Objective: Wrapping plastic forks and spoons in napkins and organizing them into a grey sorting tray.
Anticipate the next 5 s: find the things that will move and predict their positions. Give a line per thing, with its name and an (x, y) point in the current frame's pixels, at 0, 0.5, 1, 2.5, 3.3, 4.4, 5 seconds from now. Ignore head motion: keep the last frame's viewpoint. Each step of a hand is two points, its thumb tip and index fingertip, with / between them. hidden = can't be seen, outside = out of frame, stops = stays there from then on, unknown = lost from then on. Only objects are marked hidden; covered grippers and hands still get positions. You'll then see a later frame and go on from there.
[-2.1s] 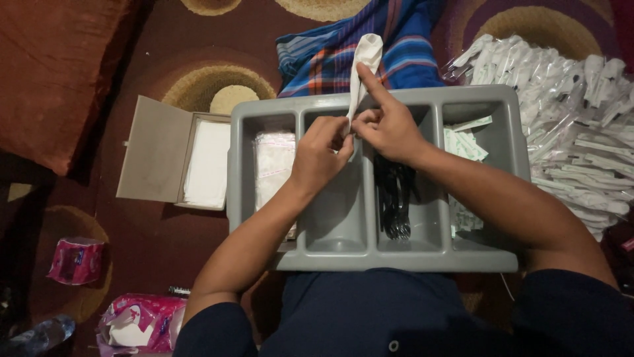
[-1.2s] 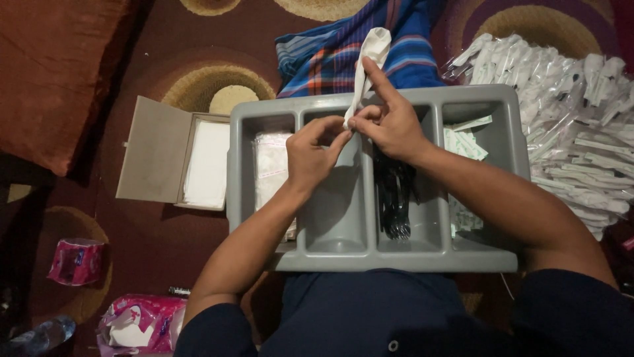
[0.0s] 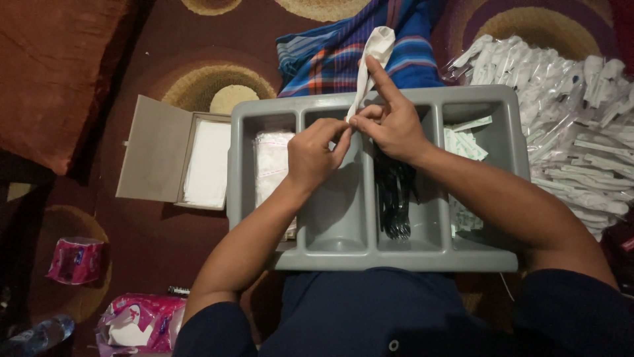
napkin-wrapped cutlery bundle: (364, 74) (366, 72) (368, 71) (365, 73) (365, 73) (427, 29) (421, 41)
left hand: (346, 131)/(347, 125) (344, 129)/(347, 120) (346, 133)/(351, 125) (348, 133)/(351, 127) (349, 133)/(350, 130) (345, 132)/(340, 135) (274, 135)/(272, 130)
right hand: (356, 125)/(370, 58) (358, 118)/(375, 54) (357, 120)/(376, 54) (356, 122)/(372, 56) (356, 122)/(372, 56) (410, 62)/(432, 10) (415, 50)/(426, 36)

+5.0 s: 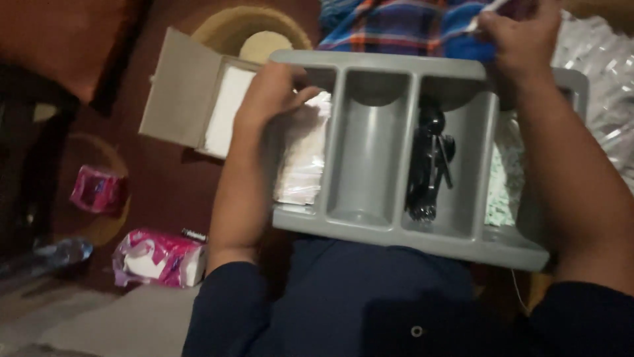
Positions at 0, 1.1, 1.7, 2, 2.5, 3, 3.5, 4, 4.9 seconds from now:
napkin-wrapped cutlery bundle: (495, 5) outside outside outside outside (486, 19) (474, 36) (478, 30) (464, 34)
left hand: (309, 94)/(307, 88) (300, 118)/(308, 106) (297, 112)/(324, 80) (312, 99)/(323, 64) (309, 109)/(315, 85) (409, 304)/(467, 291) (473, 328)/(517, 311) (456, 286)/(489, 270) (377, 87)/(376, 84)
right hand: (485, 16)/outside (473, 37)/outside (471, 36)/outside (476, 35)/outside (478, 33)/outside (481, 29)/(494, 12) (483, 29)/(501, 15) (477, 31)/(490, 22) (475, 25)/(483, 27)

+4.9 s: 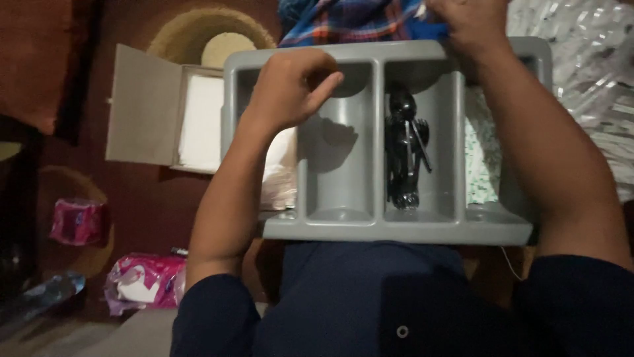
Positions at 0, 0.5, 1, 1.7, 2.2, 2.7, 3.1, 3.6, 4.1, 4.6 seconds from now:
napkin-wrapped cutlery bundle: (422, 10) outside outside outside outside (380, 20) (374, 31) (381, 21) (425, 1) outside
paper-wrapped toothpick: hidden hidden (505, 92) (513, 90) (425, 44) (367, 64) (369, 67) (374, 64) (413, 34) (416, 32)
clear plastic sleeve: hidden hidden hidden hidden hidden (261, 129) (261, 129) (261, 129) (276, 150) (270, 143)
left hand: (334, 77)/(332, 74) (372, 105)/(375, 99) (483, 108)/(474, 109) (491, 113)/(483, 114) (408, 70)/(421, 60) (360, 76)/(366, 65) (363, 76)/(366, 70) (339, 86)/(337, 77) (261, 117)/(261, 118) (252, 109)/(254, 111)

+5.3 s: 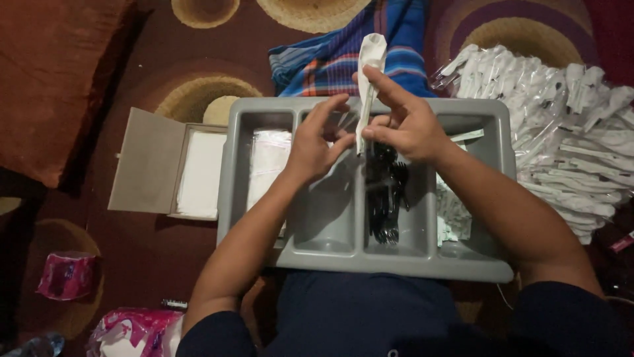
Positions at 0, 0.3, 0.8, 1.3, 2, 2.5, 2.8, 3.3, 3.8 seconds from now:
napkin-wrapped cutlery bundle: (368, 87) (371, 80) (392, 53) (384, 65) (344, 146) (345, 143) (345, 145) (342, 135) (341, 134)
paper-wrapped toothpick: (366, 115) (365, 108) (379, 81) (379, 98) (358, 166) (359, 163) (358, 165) (357, 154) (354, 154)
clear plastic sleeve: (347, 114) (349, 123) (361, 99) (335, 116) (300, 96) (304, 103) (312, 104) (311, 101) (315, 97)
left hand: (352, 138)/(345, 95) (350, 146)/(335, 97) (353, 144)/(354, 130) (330, 123)/(328, 114) (301, 105)/(294, 93) (313, 113)/(307, 97) (314, 119)/(309, 102) (317, 124)/(311, 101) (328, 129)/(324, 107)
right hand: (364, 136)/(368, 68) (369, 128)/(374, 61) (380, 93)/(402, 26) (382, 116)/(385, 50) (367, 173)/(334, 136) (369, 169)/(336, 131) (370, 171)/(335, 134) (370, 160)/(351, 111) (367, 161)/(352, 107)

